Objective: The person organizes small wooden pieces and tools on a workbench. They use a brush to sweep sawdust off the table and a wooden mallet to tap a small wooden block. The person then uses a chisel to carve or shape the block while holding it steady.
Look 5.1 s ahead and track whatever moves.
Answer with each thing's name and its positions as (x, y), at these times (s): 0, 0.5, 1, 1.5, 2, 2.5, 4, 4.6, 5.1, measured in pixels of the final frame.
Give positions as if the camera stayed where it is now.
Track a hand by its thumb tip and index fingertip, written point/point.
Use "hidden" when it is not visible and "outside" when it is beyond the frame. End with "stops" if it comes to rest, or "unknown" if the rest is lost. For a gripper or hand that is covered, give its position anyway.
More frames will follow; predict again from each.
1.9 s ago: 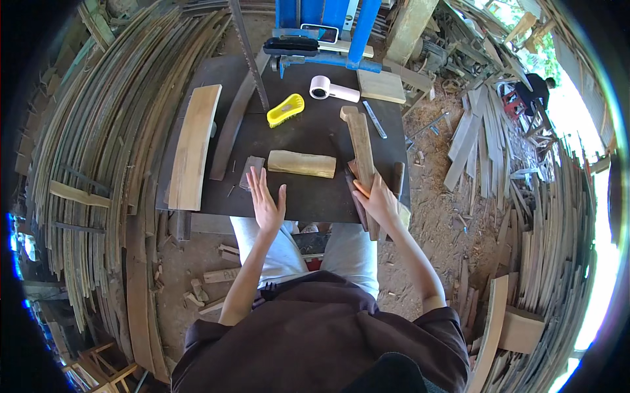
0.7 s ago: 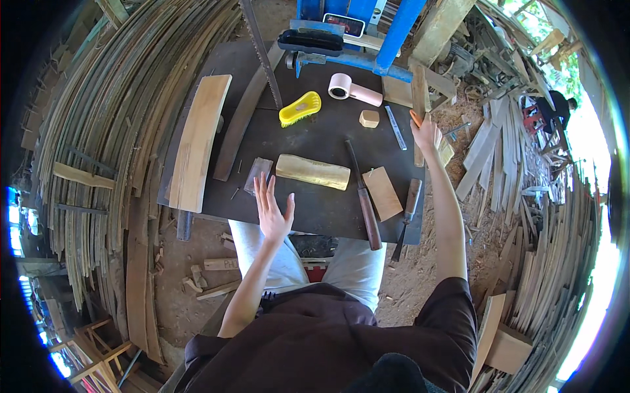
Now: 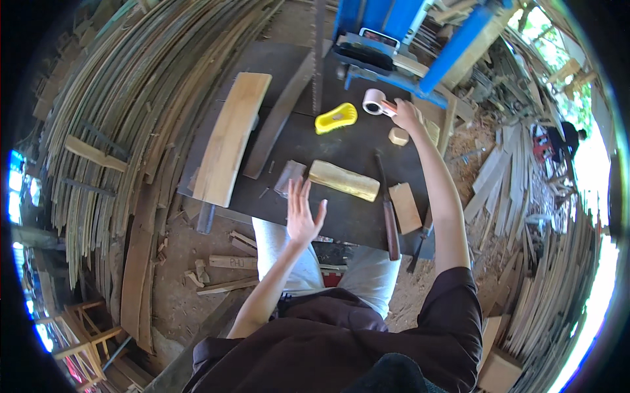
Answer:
orange-handled paintbrush: (421, 126) (412, 119) (458, 183) (554, 176) (554, 88) (505, 74) (411, 111) (399, 287) (382, 279)
pink handheld fan: (382, 105) (374, 103) (423, 164) (564, 143) (550, 37) (510, 44) (394, 97) stops
wide light wooden plank: (231, 137) (231, 137) (231, 137) (231, 137) (231, 137) (231, 137) (231, 137) (227, 135) (228, 116)
marker pen: hidden hidden (427, 193) (522, 228) (522, 115) (479, 90) hidden (405, 106) (405, 106)
left hand: (323, 202)/(307, 181) (321, 202)/(303, 182) (321, 202)/(304, 182) (330, 199)/(320, 178) (312, 207)/(304, 190) (311, 209)/(307, 195) (309, 210)/(309, 197) (234, 172)/(193, 151) (231, 155)/(191, 135)
right hand: (393, 113)/(395, 102) (386, 115)/(386, 100) (421, 174)/(439, 154) (535, 163)/(548, 150) (545, 38)/(538, 44) (496, 47)/(498, 46) (405, 110)/(411, 118) (392, 279)/(393, 278) (376, 276)/(379, 271)

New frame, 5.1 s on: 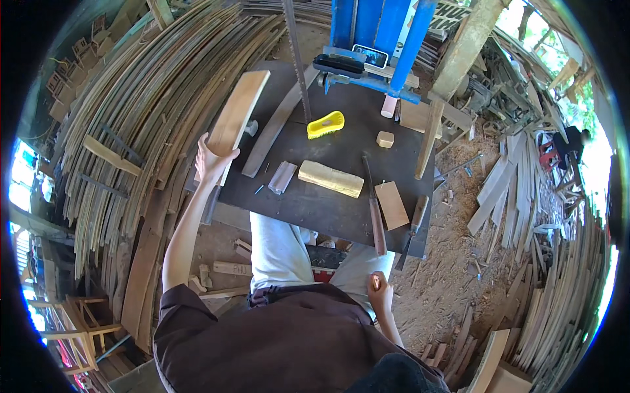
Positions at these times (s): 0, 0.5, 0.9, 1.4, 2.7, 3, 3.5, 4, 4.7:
orange-handled paintbrush: (376, 283) (376, 288) (376, 292) (379, 287) (376, 291) (374, 292) (373, 295) (376, 296) (382, 289)
wide light wooden plank: (236, 118) (287, 72) (296, 84) (294, 99) stops
metal hammer: (212, 204) (212, 204) (212, 204) (212, 204) (239, 120) (259, 94) (272, 106) (282, 84) (283, 97)
left hand: (237, 153)/(205, 134) (292, 93)/(260, 77) (304, 104)/(277, 87) (274, 124)/(258, 109) (239, 122)/(228, 138) (265, 90)/(249, 97) (297, 85)/(289, 79) (288, 89)/(286, 78) (292, 185)/(281, 169)

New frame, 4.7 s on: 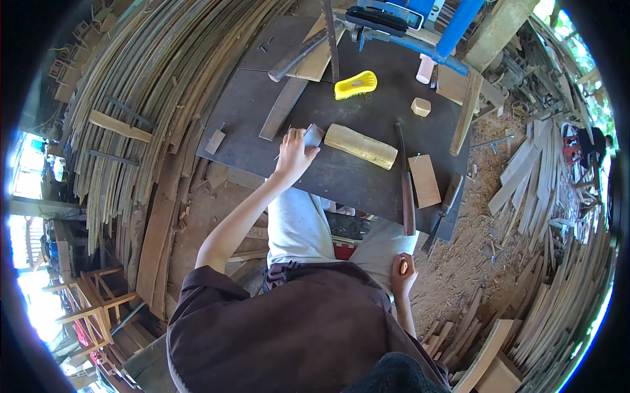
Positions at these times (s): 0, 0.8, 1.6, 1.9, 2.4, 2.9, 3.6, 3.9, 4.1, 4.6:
grey sharpening block: (311, 139) (234, 95) (230, 99) stops
pale rough-cut log piece: (361, 146) (361, 146) (363, 147) (307, 95) (281, 93) stops
long chisel with dark red handle: (407, 177) (407, 177) (407, 177) (407, 177) (407, 177) (407, 175) (275, 102) (297, 65) stops
left hand: (316, 149)/(304, 132) (244, 94)/(231, 81) (357, 160)/(363, 132) (311, 109)/(298, 86) (320, 125)/(318, 113) (417, 194)/(397, 191) (278, 112)/(268, 112) (298, 75)/(286, 70) (297, 73)/(288, 65) (383, 140)/(380, 136)

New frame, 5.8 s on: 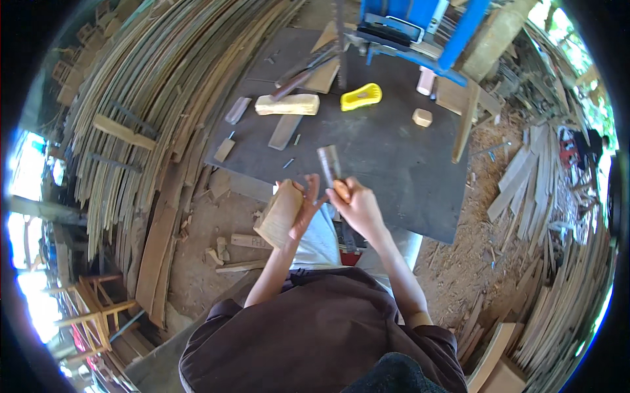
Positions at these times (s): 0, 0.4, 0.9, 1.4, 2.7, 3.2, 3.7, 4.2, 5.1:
orange-handled paintbrush: (342, 191) (287, 206) (329, 153) (327, 133) (276, 110) (248, 140) (231, 168) (265, 159) (494, 241)
flat rectangular wood block: (279, 214) (275, 231) (268, 232) (274, 218) (282, 222) (284, 221) (284, 221) (236, 239) (246, 227)
short chisel with brown handle: (335, 185) (283, 207) (278, 210) (283, 195) (289, 198) (290, 198) (292, 200) (236, 207) (250, 197)
dark thin screw: (297, 140) (297, 140) (298, 138) hidden hidden hidden (284, 125) stops
left hand: (279, 182)/(295, 182) (256, 200)/(284, 190) (258, 200)/(281, 193) (258, 189)/(278, 182) (263, 192)/(279, 193) (265, 191)/(281, 194) (266, 190)/(283, 190) (215, 213)/(228, 199) (223, 200)/(240, 184)
right hand: (331, 193)/(344, 192) (281, 209)/(294, 207) (296, 164)/(298, 157) (304, 149)/(303, 140) (264, 111)/(270, 105) (240, 145)/(252, 147) (221, 160)/(233, 166) (266, 156)/(264, 158) (502, 244)/(500, 241)

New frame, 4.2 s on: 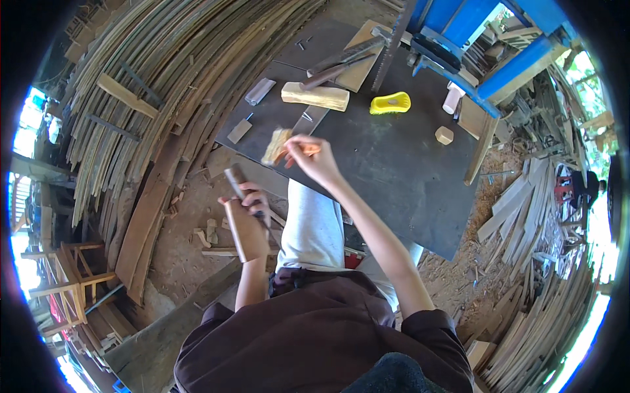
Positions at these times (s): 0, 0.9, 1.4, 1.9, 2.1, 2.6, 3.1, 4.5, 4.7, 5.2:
orange-handled paintbrush: (286, 148) (490, 264) (301, 165) (486, 282) (468, 240) (316, 174) (484, 271) (335, 150) (391, 169) (433, 217)
flat rectangular wood block: (243, 230) (255, 218) (252, 225) (276, 219) (278, 219) (252, 231) (283, 225) (284, 221) stops
short chisel with brown handle: (248, 196) (263, 187) (257, 190) (289, 190) (291, 188) (259, 200) (294, 199) (298, 197) stops
left hand: (222, 198)/(239, 185) (233, 185)/(255, 171) (229, 186)/(254, 171) (260, 180)/(287, 168) (261, 180)/(289, 168) (230, 193)/(253, 181) (270, 190)/(289, 184) (277, 180)/(299, 179) stops
right hand: (288, 146)/(285, 147) (496, 268)/(494, 265) (306, 168)/(303, 167) (486, 286)/(487, 281) (469, 251)/(467, 247) (326, 182)/(320, 177) (484, 280)/(481, 276) (346, 156)/(340, 155) (400, 176)/(395, 173) (440, 225)/(436, 223)

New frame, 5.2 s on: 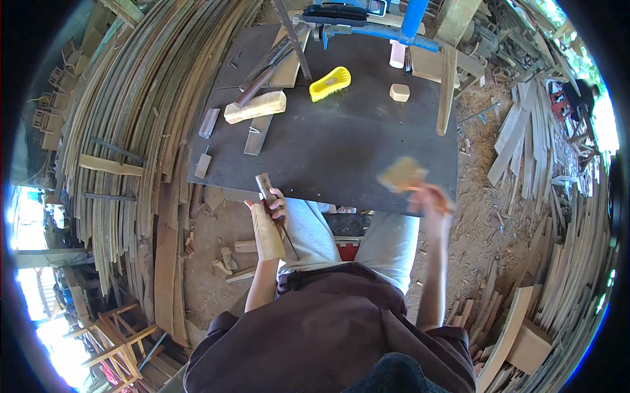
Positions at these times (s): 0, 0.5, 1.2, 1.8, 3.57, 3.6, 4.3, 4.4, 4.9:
orange-handled paintbrush: (414, 183) (296, 144) (296, 144) (296, 144) (499, 230) (502, 232) (365, 122) (426, 147) (349, 151)
yellow scrub brush: (330, 84) (330, 84) (344, 48) (312, 48) stops
small wooden cube: (399, 92) (399, 92) (399, 92) (404, 96) (329, 65) stops
left hand: (249, 199)/(268, 189) (245, 204)/(267, 194) (251, 210)/(268, 209) (249, 206)/(268, 203) (247, 202)/(271, 192) stops
right hand: (424, 189)/(420, 188) (351, 139)/(358, 138) (352, 61)/(353, 42) (408, 94)/(407, 90) (497, 220)/(499, 219) (503, 228)/(505, 227) (383, 124)/(378, 125) (444, 158)/(439, 154) (366, 157)/(362, 156)

